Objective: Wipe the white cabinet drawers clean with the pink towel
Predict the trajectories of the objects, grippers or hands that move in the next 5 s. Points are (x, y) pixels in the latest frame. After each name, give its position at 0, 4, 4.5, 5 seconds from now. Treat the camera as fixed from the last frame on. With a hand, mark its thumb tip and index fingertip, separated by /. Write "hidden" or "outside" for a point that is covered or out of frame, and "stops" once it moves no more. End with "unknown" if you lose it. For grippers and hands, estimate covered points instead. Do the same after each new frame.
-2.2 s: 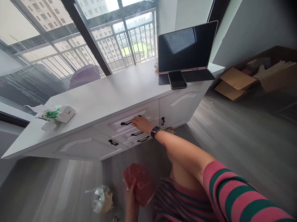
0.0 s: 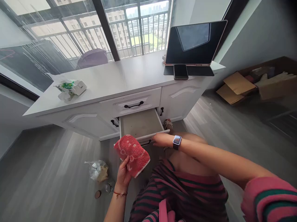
pink towel: (132, 155) hidden (132, 126) (135, 135)
right hand: (154, 144)/(154, 142) (150, 141)/(148, 141) (148, 137)/(149, 139) (152, 135)/(151, 136)

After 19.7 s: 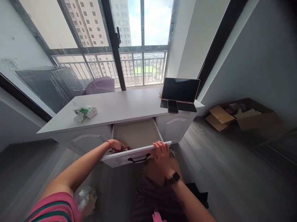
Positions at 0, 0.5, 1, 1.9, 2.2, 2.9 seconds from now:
pink towel: (121, 149) (109, 161) (92, 177) (155, 153) (151, 156) (117, 160)
right hand: (153, 150)/(153, 144) (154, 150)/(152, 144) (164, 144)/(161, 142) (167, 141)/(161, 142) stops

